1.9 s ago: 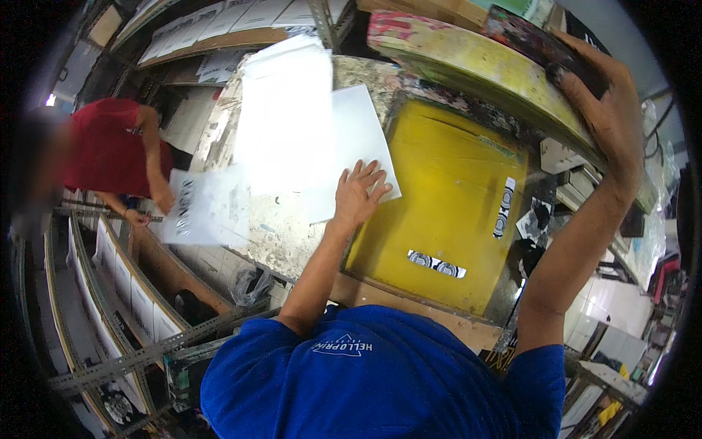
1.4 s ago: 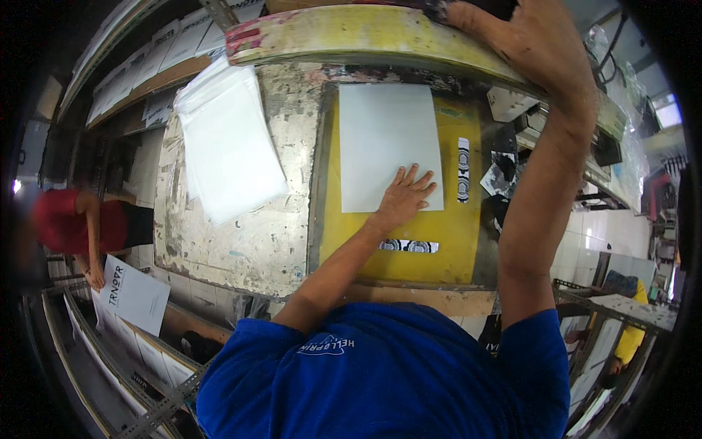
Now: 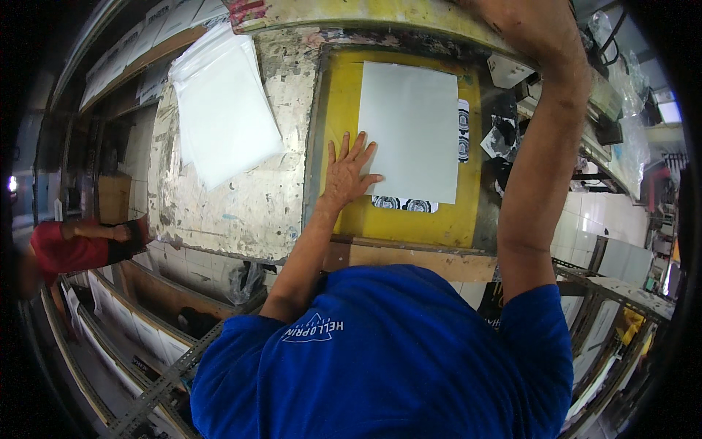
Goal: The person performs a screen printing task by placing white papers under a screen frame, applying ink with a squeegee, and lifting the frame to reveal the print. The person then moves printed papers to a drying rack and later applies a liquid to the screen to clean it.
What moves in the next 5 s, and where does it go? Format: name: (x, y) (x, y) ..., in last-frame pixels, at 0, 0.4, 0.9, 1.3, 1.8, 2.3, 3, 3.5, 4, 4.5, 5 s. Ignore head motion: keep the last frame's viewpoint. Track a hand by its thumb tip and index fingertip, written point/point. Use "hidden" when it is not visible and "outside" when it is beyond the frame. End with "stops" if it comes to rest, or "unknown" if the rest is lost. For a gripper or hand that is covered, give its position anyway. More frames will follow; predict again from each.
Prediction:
wooden screen printing frame: (406, 15) (405, 111) (403, 121) (402, 121) (397, 123) (402, 119) (418, 54) (427, 27) outside outside outside
ink-stained squeegee: hidden (410, 131) (410, 184) (416, 101) (411, 40) (419, 111) (455, 18) outside outside outside outside
white sheet: (409, 132) (394, 191) (394, 191) (394, 191) (394, 191) (394, 191) (394, 191) (410, 135) (401, 128) (274, 146) (226, 177)
left hand: (382, 178)/(371, 140) (348, 186)/(297, 139) (343, 215)/(319, 186) (344, 221)/(320, 191) (347, 222)/(320, 191) (346, 219)/(316, 190) (314, 84)/(289, 71) (370, 74)/(362, 64) (333, 69)/(329, 70) (198, 158)/(199, 159) (180, 178)/(169, 184)
right hand: outside (434, 145)/(421, 104) (410, 192)/(396, 158) (417, 110)/(405, 78) (409, 43)/(399, 24) (416, 116)/(400, 93) (454, 42)/outside unknown

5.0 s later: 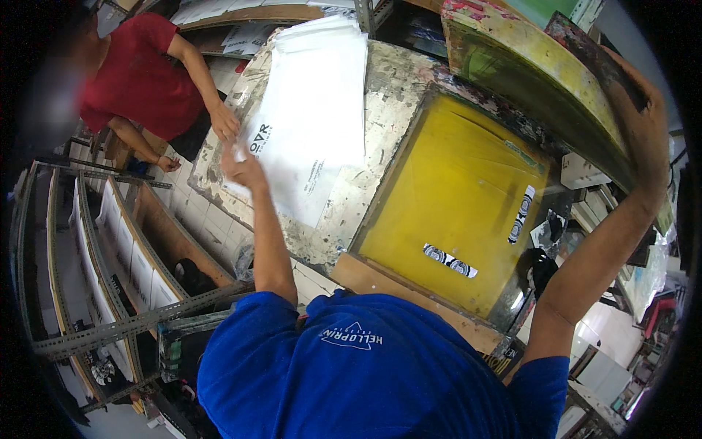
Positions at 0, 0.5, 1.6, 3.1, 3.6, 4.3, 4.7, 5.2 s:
wooden screen printing frame: (537, 88) (528, 79) (565, 109) (475, 182) (470, 181) (468, 183) (476, 180) (512, 168)
ink-stained squeegee: (595, 60) (589, 54) hidden (457, 247) (490, 162) (503, 113) (494, 182) (525, 198)
white sheet: (287, 167) (260, 171) (260, 171) hidden hidden hidden hidden hidden
white sheet: hidden (309, 103) (479, 185) hidden hidden hidden hidden (473, 245)
left hand: (241, 148)/(228, 149) (350, 133)/(348, 131) (477, 252)/(493, 235) (390, 251)/(379, 215) (388, 255)/(375, 222) (389, 257)/(376, 222) (392, 251)/(375, 216) (405, 183)/(368, 138)
right hand: (605, 78)/(600, 53) (606, 78)/(602, 53) (595, 73)/(597, 58) (451, 252)/(452, 219) (487, 170)/(486, 136) (497, 118)/(492, 96) (489, 184)/(484, 159) (515, 231)/(538, 178)

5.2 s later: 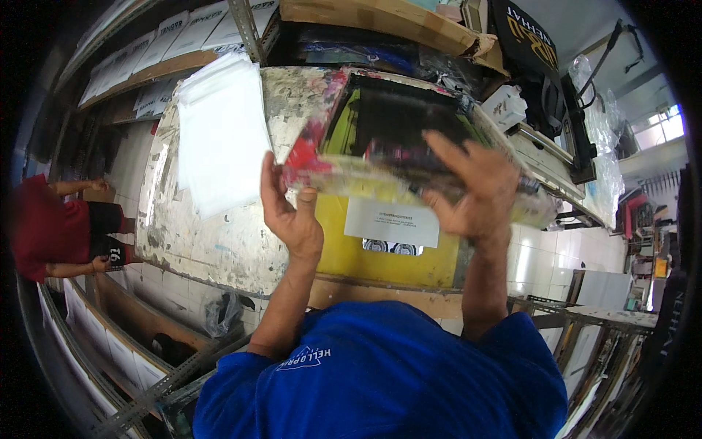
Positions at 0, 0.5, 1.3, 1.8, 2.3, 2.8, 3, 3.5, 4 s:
wooden screen printing frame: (406, 137) (442, 54) (415, 45) (402, 59) (408, 58) (404, 50) (403, 50) (430, 46) (434, 53)
ink-stained squeegee: (428, 159) (456, 23) (453, 14) (457, 12) (461, 14) (453, 11) (452, 14) (473, 21) hidden
white sheet: (393, 219) (393, 219) (331, 145) (220, 209) (144, 238) stops
white sheet: hidden hidden hidden hidden (226, 140) (230, 143) (298, 160) (395, 168) (399, 178)
left hand: (312, 185)/(272, 157) (360, 120)/(353, 113) (244, 135)/(244, 136) (159, 222)/(161, 223) (265, 166)/(251, 155) (277, 161)/(275, 158) (335, 191)/(330, 180) (400, 213)/(404, 189) (404, 228)/(409, 204)
right hand: (431, 193)/(432, 136) (461, 39)/(457, 15) (461, 31)/(457, 3) (474, 27)/(470, 4) (474, 28)/(469, 5) (467, 27)/(463, 2) (470, 30)/(465, 3) (454, 23)/(451, 4) (455, 29)/(451, 11)

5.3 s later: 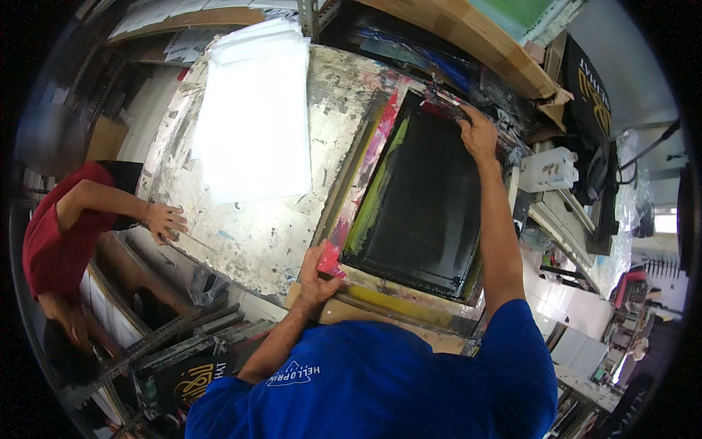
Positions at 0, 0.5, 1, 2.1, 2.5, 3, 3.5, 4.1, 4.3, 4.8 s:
wooden screen printing frame: (415, 198) (426, 201) (426, 206) (414, 199) (418, 204) (459, 206) (496, 169) (493, 163) (487, 167) (483, 153)
ink-stained squeegee: (463, 115) (449, 180) (413, 270) (454, 130) (455, 121) (474, 121) stops
white sheet: hidden hidden hidden hidden hidden (417, 282) (417, 282) (455, 261) (452, 258) (459, 288)
left hand: (346, 277)/(326, 242) (353, 276)/(327, 236) (354, 273)/(329, 234) (348, 278)/(329, 242) (346, 279)/(326, 243) (359, 247)/(327, 209) (366, 241)/(344, 227) (368, 241)/(358, 240) (367, 236)/(356, 237) (394, 229)/(387, 225)
right hand: (462, 121)/(463, 107) (444, 178)/(443, 164) (423, 270)/(419, 247) (452, 136)/(453, 102) (458, 122)/(470, 90) (471, 303)/(489, 264) (542, 253)/(573, 219) (542, 240)/(575, 211) (536, 243)/(569, 214) (546, 245)/(574, 211)

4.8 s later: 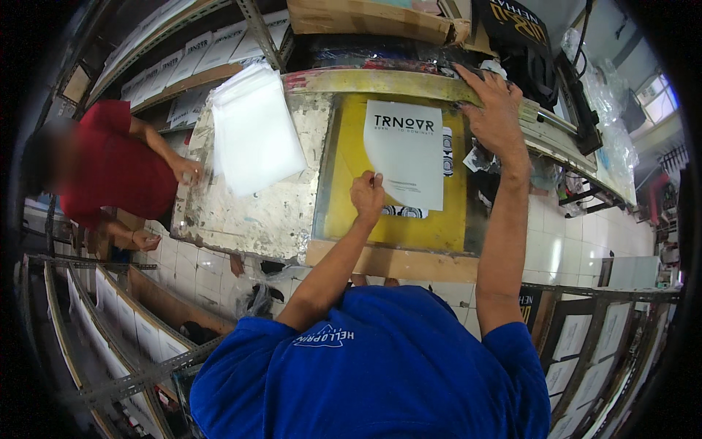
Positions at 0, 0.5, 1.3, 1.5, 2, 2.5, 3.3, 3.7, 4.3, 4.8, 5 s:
wooden screen printing frame: (400, 82) (408, 86) (401, 109) (403, 116) (419, 136) (402, 139) (384, 153) stops
white sheet: (404, 154) (321, 147) (208, 161) stops
left hand: (378, 176)/(373, 177) (282, 161)/(281, 163) (318, 228)/(307, 214) (351, 232)/(338, 209) (341, 196)/(326, 178) (351, 218)/(336, 201) (226, 275)/(229, 293) (237, 269)/(240, 279) (333, 261)/(299, 254) (300, 272)/(245, 255) (321, 284)/(265, 242)
right hand: (466, 105)/(459, 67) (477, 111)/(472, 73) (474, 172)/(473, 134) (466, 185)/(465, 148) (448, 209)/(449, 182) (489, 206)/(495, 187) (534, 188)/(538, 185) (488, 153)/(492, 144) (290, 247)/(273, 241) (222, 264)/(214, 262) (247, 267)/(230, 249)

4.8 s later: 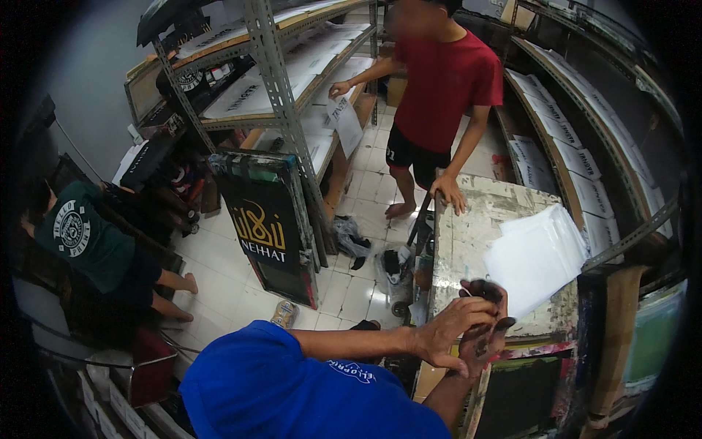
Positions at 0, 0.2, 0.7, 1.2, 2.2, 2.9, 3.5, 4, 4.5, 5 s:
black ink can: hidden hidden hidden hidden hidden (387, 403) (389, 412) (376, 395) (354, 338) (548, 398)
left hand: (470, 373)/(489, 323) (450, 384)/(482, 324) (424, 375)/(429, 338) (399, 345)/(412, 311) (306, 390)/(297, 369) (290, 397)/(280, 377) (282, 381)/(278, 363) (283, 376)/(279, 360) (286, 360)/(286, 349) (291, 319)/(287, 316)
right hand: (499, 318)/(481, 286) (470, 316)/(480, 291) (430, 314)/(429, 301) (421, 310)/(411, 306) (347, 377)/(353, 379) (379, 394)/(385, 409) (394, 406)/(399, 421) (369, 394)/(388, 407) (335, 351)/(383, 352) (527, 405)/(572, 412)

